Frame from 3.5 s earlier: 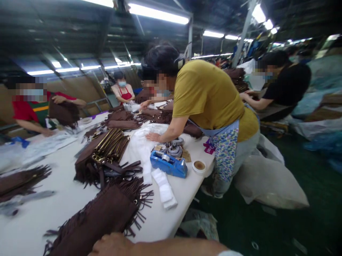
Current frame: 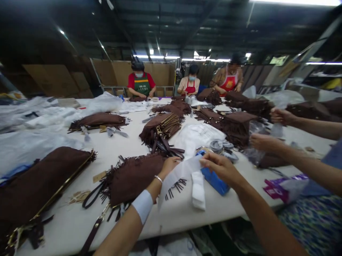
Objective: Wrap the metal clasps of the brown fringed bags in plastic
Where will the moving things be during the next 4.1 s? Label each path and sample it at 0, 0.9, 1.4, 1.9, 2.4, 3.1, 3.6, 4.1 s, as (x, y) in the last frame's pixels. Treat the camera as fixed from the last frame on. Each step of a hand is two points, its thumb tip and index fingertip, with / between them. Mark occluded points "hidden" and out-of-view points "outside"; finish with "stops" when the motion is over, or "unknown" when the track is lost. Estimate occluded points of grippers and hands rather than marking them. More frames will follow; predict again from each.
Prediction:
clear plastic sleeve: (177, 175) outside outside outside outside outside outside outside
right hand: (202, 161)/(203, 165) (125, 228)/(128, 233) (101, 245)/(102, 250) (101, 243)/(106, 246) outside outside outside outside

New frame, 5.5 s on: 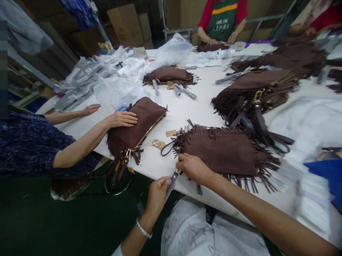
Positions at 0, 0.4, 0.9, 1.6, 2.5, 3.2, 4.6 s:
brown fringed bag: (220, 152) (224, 150) (226, 149) (228, 147) (230, 146) (229, 148) (226, 152)
clear plastic sleeve: (170, 188) (173, 189) (176, 190) (161, 186) (168, 181) (162, 190) (177, 196)
left hand: (171, 181)/(174, 179) (177, 169)/(180, 173) (185, 165)/(185, 166) (176, 175)/(176, 163) (178, 170)/(178, 161) (180, 176)/(178, 180) (183, 170)/(181, 172)
right hand: (181, 169)/(181, 171) (183, 167)/(183, 169) (190, 165)/(182, 163) (187, 162)/(184, 164) (189, 165)/(187, 166) (186, 163)/(186, 165) (190, 164)/(187, 162)

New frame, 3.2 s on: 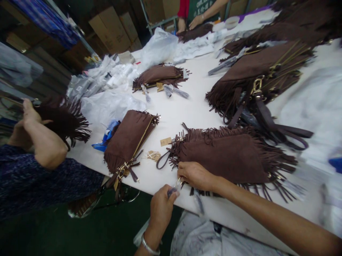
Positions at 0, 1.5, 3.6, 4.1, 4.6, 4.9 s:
brown fringed bag: (224, 161) (222, 163) hidden hidden (228, 166) (220, 170)
clear plastic sleeve: (158, 213) (173, 220) hidden hidden (173, 228) (169, 233)
piece of clear tape: hidden hidden outside outside outside (185, 199)
left hand: (177, 193)/(175, 198) (178, 187)/(177, 189) unknown
right hand: (182, 178)/(182, 180) (185, 179)/(182, 177) outside unknown

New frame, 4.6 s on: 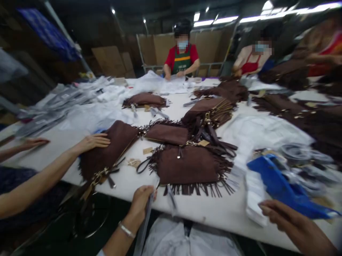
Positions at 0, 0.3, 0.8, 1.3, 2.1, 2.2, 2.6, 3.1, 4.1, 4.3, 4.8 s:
brown fringed bag: (189, 166) (184, 169) (182, 169) (183, 169) (180, 170) (180, 169) (182, 168) (182, 169) (184, 169) stops
clear plastic sleeve: (144, 224) (141, 229) (142, 225) (143, 227) (143, 227) (144, 226) (145, 223) (150, 198) (149, 191) (146, 217) (144, 221)
piece of clear tape: (259, 206) (157, 193) (152, 192) hidden hidden hidden hidden hidden hidden hidden hidden
left hand: (155, 191)/(153, 195) (152, 194)/(151, 193) (150, 194)/(151, 192) (152, 191)/(152, 191) (151, 194)/(150, 194) (151, 194)/(151, 193) (149, 190)/(150, 193) (148, 191)/(151, 193) (147, 189)/(145, 180) (147, 188)/(146, 180) (149, 190)/(149, 189)
right hand: (250, 213)/(246, 208) (164, 195)/(161, 194) (157, 191)/(150, 193) (155, 191)/(152, 190) (157, 192)/(148, 193) (157, 191)/(149, 190) (156, 190)/(152, 186) (156, 192)/(152, 186) (156, 190)/(153, 187) (155, 190)/(151, 185) (153, 193)/(153, 193)

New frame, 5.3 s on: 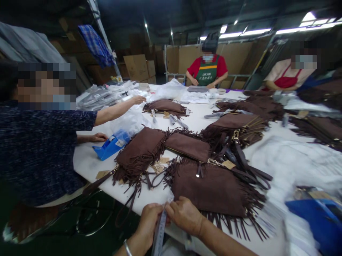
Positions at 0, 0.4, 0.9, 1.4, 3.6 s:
clear plastic sleeve: (160, 231) (159, 213) (144, 235) (154, 242) hidden
left hand: (167, 206)/(165, 212) (168, 202)/(166, 208) (169, 207)/(167, 213) (172, 206)/(175, 209) (167, 189)/(169, 181)
right hand: (170, 211)/(169, 212) (169, 207)/(170, 208) (190, 204)/(185, 189) (208, 210)/(206, 190) (258, 160)/(250, 154)

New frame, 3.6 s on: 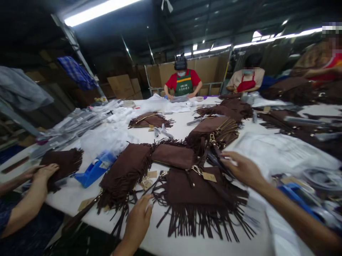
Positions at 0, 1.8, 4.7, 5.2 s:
brown fringed bag: (195, 192) (141, 186) hidden (125, 168)
brown fringed bag: (173, 156) (173, 156) (192, 189) (184, 185)
left hand: (151, 205)/(154, 197) (86, 208)/(112, 197) unknown
right hand: (224, 160)/(219, 155) (152, 168)/(153, 166) (174, 168)/(179, 161) (174, 173)/(182, 173)

